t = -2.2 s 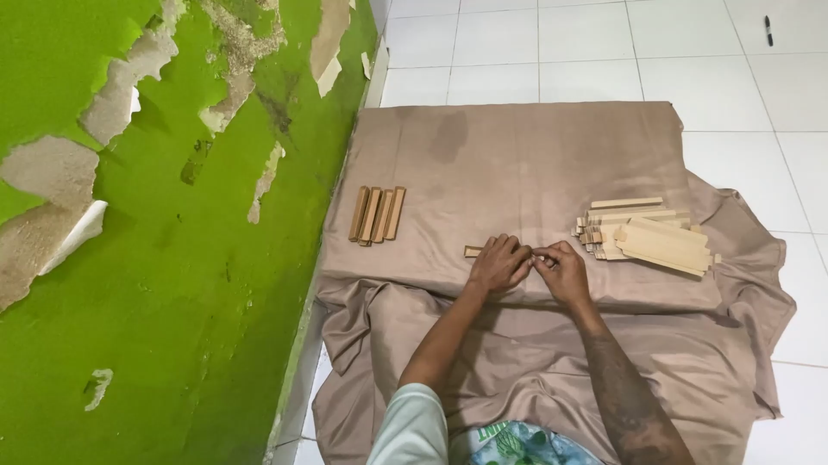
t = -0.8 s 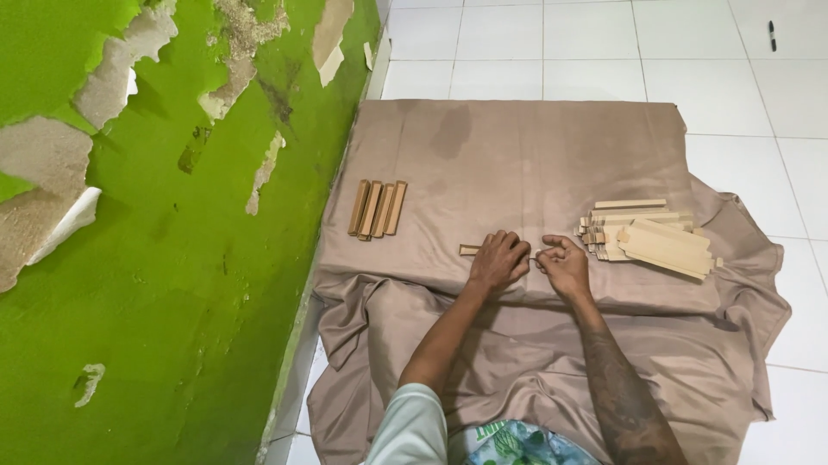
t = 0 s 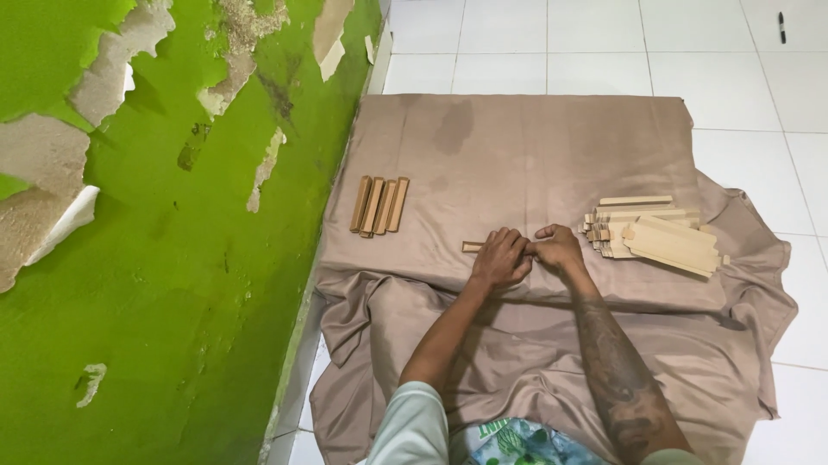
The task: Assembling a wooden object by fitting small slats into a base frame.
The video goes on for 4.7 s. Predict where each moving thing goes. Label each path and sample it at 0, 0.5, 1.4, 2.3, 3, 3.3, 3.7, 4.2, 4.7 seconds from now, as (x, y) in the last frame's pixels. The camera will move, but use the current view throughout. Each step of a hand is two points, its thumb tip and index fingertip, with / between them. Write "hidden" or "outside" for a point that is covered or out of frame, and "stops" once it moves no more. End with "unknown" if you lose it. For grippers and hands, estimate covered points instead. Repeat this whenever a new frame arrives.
narrow folded brown cardboard box: (499, 248) (507, 245) (499, 239) (453, 207) (383, 202) stops
tan die-cut cardboard box blank: (673, 245) (673, 245) (673, 245) (673, 245) (673, 245) (673, 245) (668, 244) (663, 248) (547, 215)
left hand: (532, 262)/(527, 245) (532, 261)/(526, 242) (485, 246)/(485, 238) (444, 227)/(440, 222) (391, 219)/(375, 211) (474, 228)/(462, 217) (485, 232)/(475, 224) (484, 232)/(475, 225) (487, 230)/(481, 225)
right hand: (527, 249)/(535, 238) (529, 245)/(530, 243) (526, 249)/(528, 227) (534, 244)/(538, 228) (535, 247)/(535, 235) (542, 250)/(539, 239) (640, 264)/(649, 239) (635, 259)/(645, 247) (532, 254)/(527, 247)

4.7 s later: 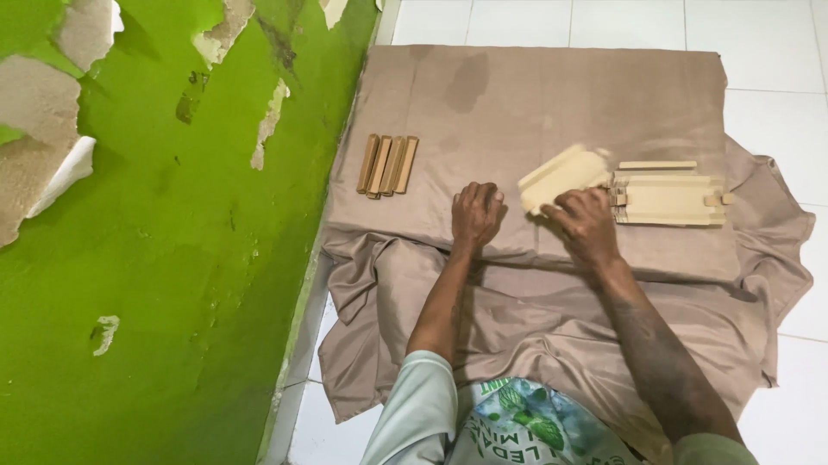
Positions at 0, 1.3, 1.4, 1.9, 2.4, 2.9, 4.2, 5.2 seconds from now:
tan die-cut cardboard box blank: (565, 180) (525, 198) (526, 200) (528, 201) (528, 203) (527, 189) (536, 197) (535, 201)
left hand: (501, 193)/(495, 189) (509, 209)/(504, 201) (508, 205)/(503, 202) (509, 209)/(508, 206) (517, 215)/(513, 210) (526, 218)/(518, 207) (516, 213)/(520, 203) (540, 227)/(528, 210)

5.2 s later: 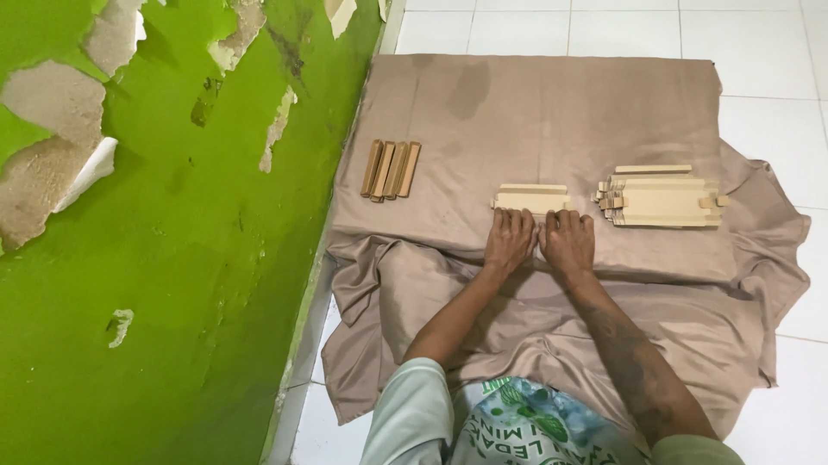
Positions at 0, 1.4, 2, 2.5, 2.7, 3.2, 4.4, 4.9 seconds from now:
left hand: (537, 228)/(525, 212) (523, 228)/(510, 204) (507, 213)/(499, 205) (515, 216)/(516, 213) (513, 219)/(515, 212) (507, 218)/(501, 208) (514, 223)/(511, 215) (512, 215)/(509, 203)
right hand: (541, 225)/(549, 216) (542, 228)/(541, 213) (537, 211)/(540, 206) (525, 223)/(520, 212) (528, 225)/(522, 214) (551, 224)/(553, 220) (552, 213)/(555, 215) (548, 221)/(551, 209)

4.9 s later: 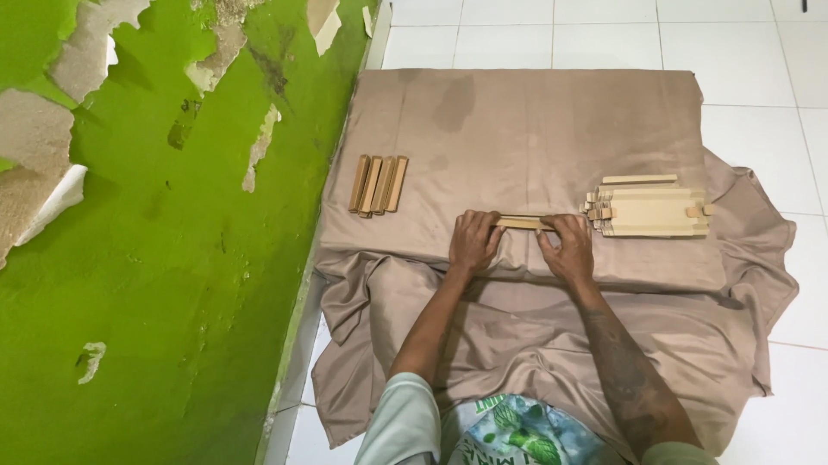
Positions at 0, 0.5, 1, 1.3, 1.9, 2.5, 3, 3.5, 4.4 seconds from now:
tan die-cut cardboard box blank: (520, 222) (523, 221) (523, 228) (524, 221) (522, 227) (521, 220) (520, 220) (519, 219) (545, 211)
left hand: (502, 228)/(499, 215) (504, 229)/(498, 211) (505, 229)/(490, 232) (504, 228)/(493, 221) (499, 232)/(489, 228) (500, 227)/(485, 226) (501, 227)/(485, 223) (495, 228)/(484, 214) (523, 238)/(495, 209)
right hand: (538, 233)/(541, 221) (535, 233)/(541, 224) (538, 233)/(547, 224) (544, 234)/(552, 229) (537, 232)/(549, 225) (548, 230)/(556, 219) (541, 223)/(561, 210) (538, 229)/(568, 199) (545, 235)/(556, 223)

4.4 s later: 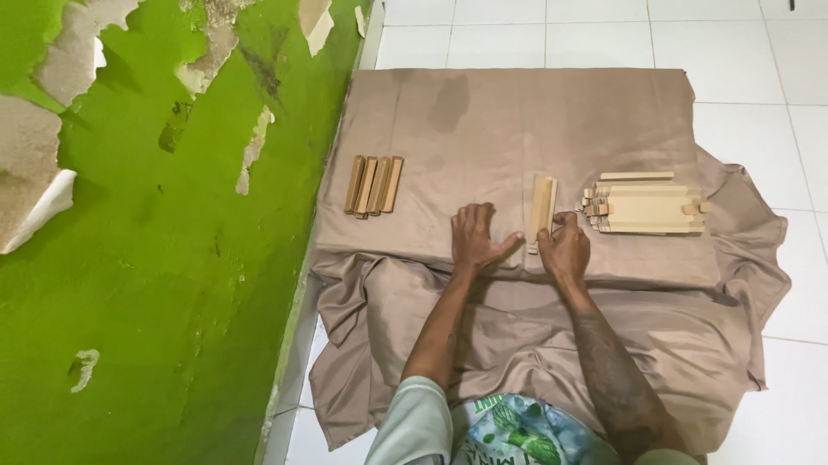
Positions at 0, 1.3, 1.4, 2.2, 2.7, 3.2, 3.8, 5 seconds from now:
tan die-cut cardboard box blank: (542, 211) (520, 216) (519, 217) (523, 222) stops
left hand: (521, 238)/(493, 209) (490, 216)/(491, 223) (489, 214)/(490, 223) (497, 227)/(494, 229) (510, 232)/(497, 223) (497, 234)/(499, 218) (502, 235)/(492, 230) (522, 250)/(508, 232)
right hand: (543, 234)/(553, 222) (534, 231)/(540, 218) (535, 231)/(540, 227) (538, 226)/(544, 213) (523, 234)/(553, 209) (554, 230)/(551, 209) (539, 236)/(541, 229) (538, 242)/(541, 239)

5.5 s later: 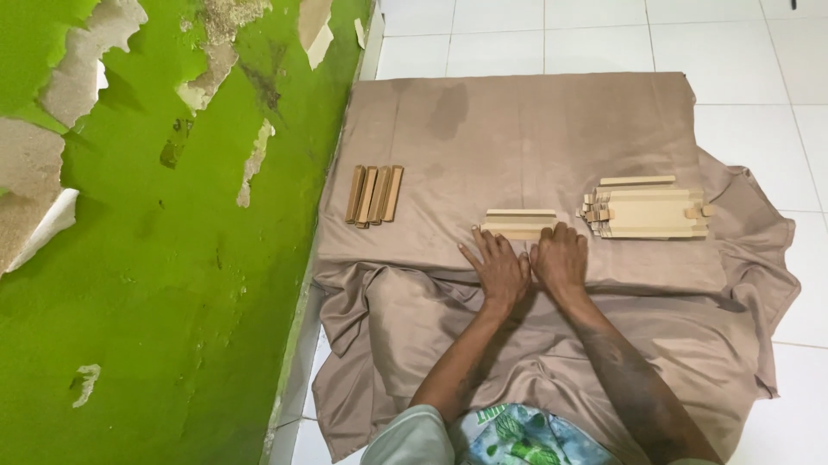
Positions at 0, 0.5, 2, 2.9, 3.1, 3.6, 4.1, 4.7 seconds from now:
left hand: (525, 255)/(500, 239) (508, 240)/(506, 238) (506, 248)/(500, 232) (508, 237)/(493, 216) (508, 229)/(491, 219) (506, 233)/(486, 206) (506, 234)/(489, 212) (505, 236)/(507, 225)
right hand: (538, 247)/(549, 238) (537, 243)/(527, 238) (530, 248)/(533, 242) (528, 235)/(524, 229) (531, 232)/(529, 224) (534, 228)/(528, 227) (528, 226)/(526, 225) (535, 242)/(527, 237)

